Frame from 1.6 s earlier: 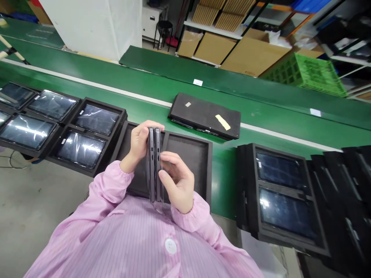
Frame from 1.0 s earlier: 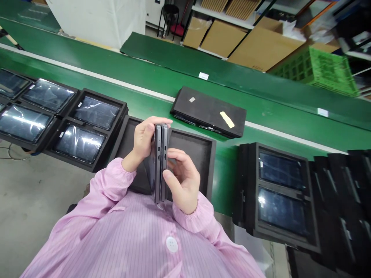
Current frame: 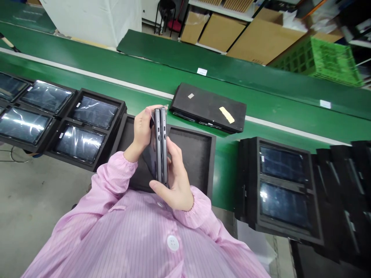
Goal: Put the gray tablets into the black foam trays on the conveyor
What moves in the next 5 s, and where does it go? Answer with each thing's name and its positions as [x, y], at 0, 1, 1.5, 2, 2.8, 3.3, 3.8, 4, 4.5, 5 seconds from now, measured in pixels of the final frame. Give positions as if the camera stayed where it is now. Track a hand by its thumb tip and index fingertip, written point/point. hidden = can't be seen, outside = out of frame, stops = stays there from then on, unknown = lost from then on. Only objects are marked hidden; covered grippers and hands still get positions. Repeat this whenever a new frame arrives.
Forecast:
gray tablet with clear protective film: [156, 147] [155, 152] [143, 137] [147, 138] [149, 139] [151, 142] [154, 148] [154, 151] [154, 154] [154, 156]
gray tablet with clear protective film: [163, 147] [170, 151] [150, 133] [154, 134] [155, 139] [158, 141] [163, 146] [164, 149] [163, 152] [162, 155]
right hand: [148, 180]/[165, 137] [163, 177]/[170, 151] [156, 175]/[155, 164] [155, 175]/[154, 160] [154, 183]/[151, 165] [157, 180]/[153, 166] [157, 178]/[155, 161] [153, 176]/[155, 155] unknown

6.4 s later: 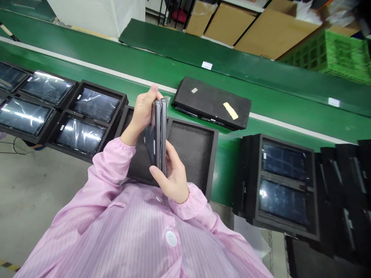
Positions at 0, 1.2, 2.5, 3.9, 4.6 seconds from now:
gray tablet with clear protective film: [156, 139] [156, 145] [158, 151] [165, 144] [164, 149]
gray tablet with clear protective film: [163, 139] [164, 145] [169, 154] [172, 145] [170, 150]
left hand: [156, 82]/[162, 107] [153, 86]/[162, 114] [147, 113]/[155, 117] [174, 97]/[176, 104] [171, 139]/[181, 104]
right hand: [149, 166]/[159, 136] [156, 165]/[160, 142] [155, 177]/[161, 145] [175, 150]/[174, 130] [172, 136]/[179, 103]

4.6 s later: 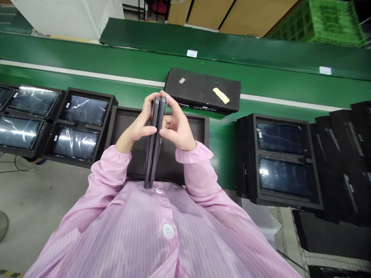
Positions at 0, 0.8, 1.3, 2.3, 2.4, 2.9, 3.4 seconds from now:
gray tablet with clear protective film: [151, 143] [147, 153] [143, 157] hidden hidden hidden [143, 148]
gray tablet with clear protective film: [157, 143] [154, 153] [149, 157] [149, 130] [153, 128] [152, 136] [178, 153]
left hand: [155, 131]/[162, 96] [153, 139]/[160, 108] [145, 138]/[153, 113] [147, 157]/[148, 147] [149, 155]/[148, 148] [147, 157]/[146, 150] [143, 159]/[142, 155]
right hand: [155, 128]/[158, 95] [153, 135]/[156, 110] [154, 134]/[155, 112] [161, 136]/[160, 140] [140, 158]/[138, 163] [173, 148]/[173, 146] [195, 161]/[192, 162]

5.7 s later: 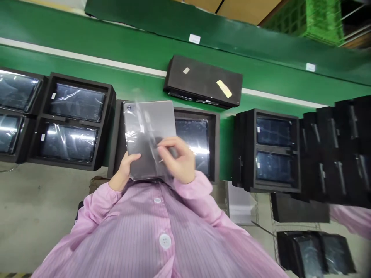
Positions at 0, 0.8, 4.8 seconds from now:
gray tablet with clear protective film: [150, 141] [159, 139] [130, 144]
left hand: [140, 152]/[140, 150] [136, 166]/[145, 153] [159, 135]/[154, 128]
right hand: [160, 146]/[158, 148] [172, 150]/[168, 145] [312, 172]/[315, 174]

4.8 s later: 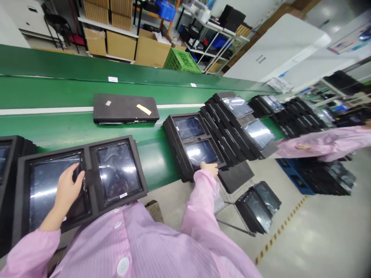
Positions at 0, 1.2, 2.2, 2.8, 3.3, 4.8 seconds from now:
left hand: [83, 169]/[81, 162] outside/[2, 210] [56, 223]/[68, 200] [35, 230]/[54, 210] [42, 226]/[51, 220] [67, 232]/[68, 217]
right hand: [203, 153]/[207, 153] [62, 187]/[60, 188] [77, 157]/[78, 159] [83, 171]/[82, 156] [87, 167]/[85, 156] [78, 196]/[82, 198]

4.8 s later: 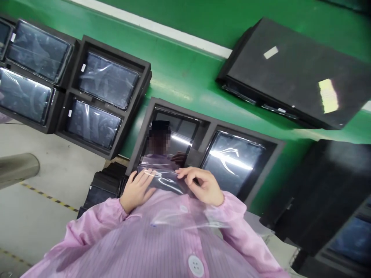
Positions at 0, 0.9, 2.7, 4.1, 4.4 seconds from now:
gray tablet with clear protective film: [231, 164] [231, 164] [231, 164] [165, 148] [163, 149]
left hand: [154, 187]/[155, 173] [195, 151]/[194, 132] [198, 179]/[198, 168] [160, 150]/[148, 139] [153, 145]/[143, 130]
right hand: [185, 179]/[190, 187] [261, 164]/[264, 154] [272, 201]/[263, 188] [175, 158]/[183, 160] [174, 158]/[183, 163]

